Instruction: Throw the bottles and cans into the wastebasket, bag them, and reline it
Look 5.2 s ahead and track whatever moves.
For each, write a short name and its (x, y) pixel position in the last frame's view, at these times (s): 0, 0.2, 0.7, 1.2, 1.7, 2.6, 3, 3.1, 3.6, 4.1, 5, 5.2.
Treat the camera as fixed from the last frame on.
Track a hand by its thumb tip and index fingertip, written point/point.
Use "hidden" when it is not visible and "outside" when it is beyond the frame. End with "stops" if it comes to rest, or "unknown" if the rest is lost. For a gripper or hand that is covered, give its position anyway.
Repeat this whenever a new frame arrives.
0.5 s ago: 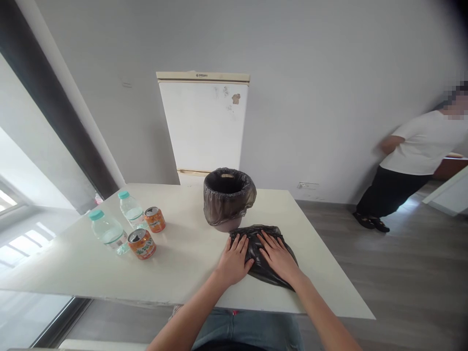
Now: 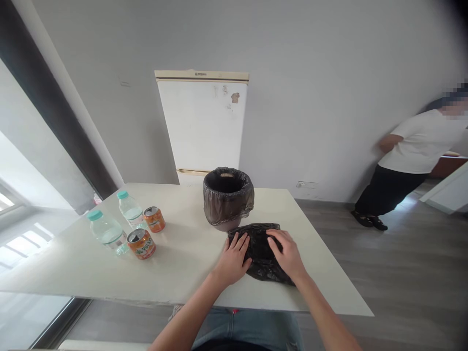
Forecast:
folded black trash bag: (262, 253) (265, 254) (260, 277) (259, 274) (255, 263) (258, 262) (262, 262) (263, 261) (271, 256) (258, 254) (278, 241) (294, 240)
left hand: (250, 259)/(251, 238) (245, 253)/(248, 239) (251, 318)/(256, 287) (240, 293)/(247, 293) (235, 253)/(237, 246) (250, 278)/(253, 251) (252, 276)/(253, 247) (252, 274)/(255, 248) (255, 281)/(263, 268) (235, 271)/(246, 270) (229, 261)/(234, 257) (230, 263)/(235, 262)
right hand: (271, 239)/(266, 234) (286, 243)/(280, 243) (289, 328)/(272, 290) (285, 279)/(277, 278) (275, 259)/(275, 247) (254, 275)/(249, 252) (283, 263)/(288, 256) (283, 265)/(290, 268) (293, 248)/(297, 249) (239, 259)/(239, 241) (276, 257)/(272, 239) (291, 254)/(287, 237)

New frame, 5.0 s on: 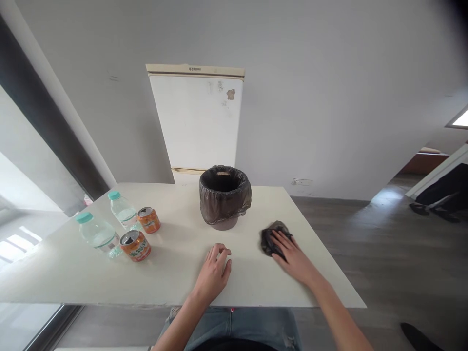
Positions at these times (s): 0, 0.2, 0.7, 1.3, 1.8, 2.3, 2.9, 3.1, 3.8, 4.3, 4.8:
folded black trash bag: (275, 239) (291, 237) (295, 243) stops
translucent black bin liner: (225, 194) (225, 194) (225, 194) (225, 194) (225, 194) (225, 195) (228, 201) stops
mauve plastic wastebasket: (224, 202) (224, 202) (224, 202) (224, 202) (224, 202) (225, 202) (227, 209) stops
clear bottle with teal cap: (99, 235) (99, 235) (99, 235) (99, 235) (99, 235) (99, 235) (99, 235) (99, 235) (99, 235) (99, 235) (48, 219)
left hand: (226, 261)/(231, 257) (228, 262)/(233, 261) (227, 266)/(232, 267) (204, 228)/(203, 233) (203, 226)/(202, 232) (204, 231)/(204, 230) (203, 233)/(199, 237) (201, 233)/(199, 238) (167, 242)/(171, 236) (114, 225)/(80, 224) (94, 210)/(30, 211)
right hand: (273, 254)/(269, 237) (288, 251)/(283, 234) (257, 256)/(257, 264) (238, 231)/(238, 233) (242, 226)/(244, 231) (240, 227)/(239, 215) (246, 224)/(244, 223) (246, 225)/(247, 229) stops

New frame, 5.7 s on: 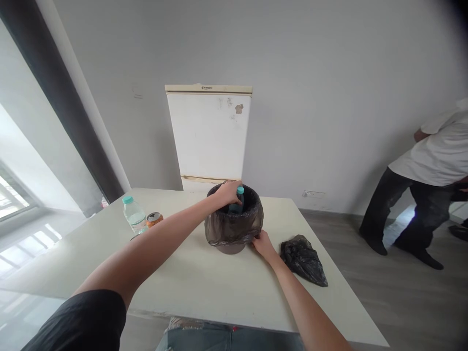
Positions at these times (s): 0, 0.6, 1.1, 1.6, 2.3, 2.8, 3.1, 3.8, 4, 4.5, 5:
clear bottle with teal cap: (237, 200) (237, 204) (235, 203) (234, 203) (226, 204) stops
clear bottle with teal cap: (135, 214) (135, 214) (135, 214) (135, 214) (135, 214) (135, 214) (133, 214) (130, 214) (123, 179) (230, 191) (241, 201)
left hand: (240, 205)/(242, 190) (235, 207)/(239, 198) (233, 202)/(239, 193) (234, 199)/(238, 191) (222, 193)/(226, 188) (226, 192)/(230, 188) (146, 171)/(147, 168) (125, 197)/(121, 194) (114, 176)/(105, 167) (234, 177)/(234, 173) (243, 205)/(245, 198)

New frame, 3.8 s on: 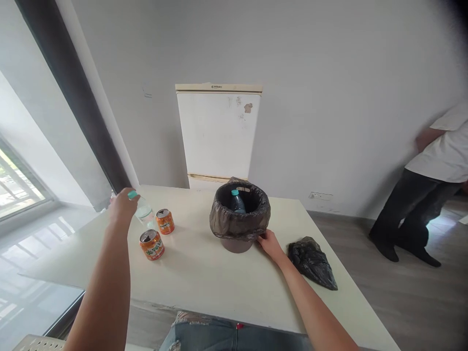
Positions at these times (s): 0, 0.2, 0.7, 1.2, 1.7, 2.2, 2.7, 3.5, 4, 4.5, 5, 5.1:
clear bottle with teal cap: (143, 210) (139, 176) (243, 190) (251, 200) (253, 203) stops
orange soda can: (152, 245) (152, 245) (152, 245) (152, 245) (152, 245) (152, 245) (152, 245) (152, 245) (152, 245) (154, 245) (152, 224) (162, 213)
left hand: (137, 193)/(133, 190) (130, 172)/(121, 163) (246, 176)/(245, 172) (252, 204)/(254, 198) (244, 191)/(246, 188) (232, 196)/(237, 196) (237, 199)/(243, 196) (236, 199)/(241, 192) (171, 182)/(170, 178) (158, 232)/(142, 222) (158, 221)/(148, 218) (164, 213)/(152, 205)

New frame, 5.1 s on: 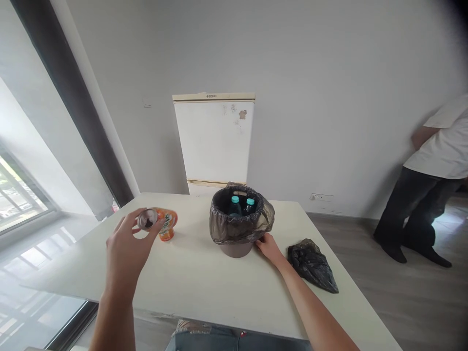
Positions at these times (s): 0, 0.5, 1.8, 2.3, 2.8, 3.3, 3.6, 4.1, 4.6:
orange soda can: (156, 219) (231, 194) hidden hidden hidden hidden hidden hidden hidden
orange soda can: (167, 233) (167, 233) (167, 233) (167, 233) (167, 233) (167, 233) (168, 228) (213, 185) (235, 203)
left hand: (161, 219)/(150, 212) (228, 192)/(224, 183) unknown

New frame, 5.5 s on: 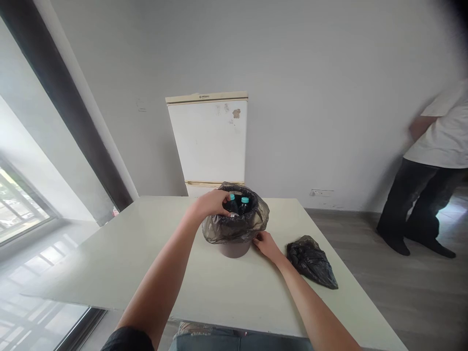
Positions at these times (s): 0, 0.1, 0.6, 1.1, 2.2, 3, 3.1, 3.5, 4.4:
translucent black bin liner: (235, 214) (235, 215) (235, 214) (235, 213) (232, 198) (230, 202) (230, 204) (235, 200) (235, 205)
left hand: (229, 216)/(229, 203) (230, 216)/(230, 204) (208, 196)/(208, 194) (202, 222)/(204, 230) (192, 170)/(188, 158) (195, 179)/(200, 184) (200, 181)/(206, 182) (232, 191)/(234, 189) (231, 190)/(233, 190)
right hand: (256, 240)/(255, 242) (256, 240)/(255, 242) (254, 238)/(255, 240) (271, 216)/(261, 221) (296, 182)/(291, 171) (273, 186)/(270, 185) (271, 185)/(264, 181) (236, 186)/(240, 187) (240, 203)/(234, 200)

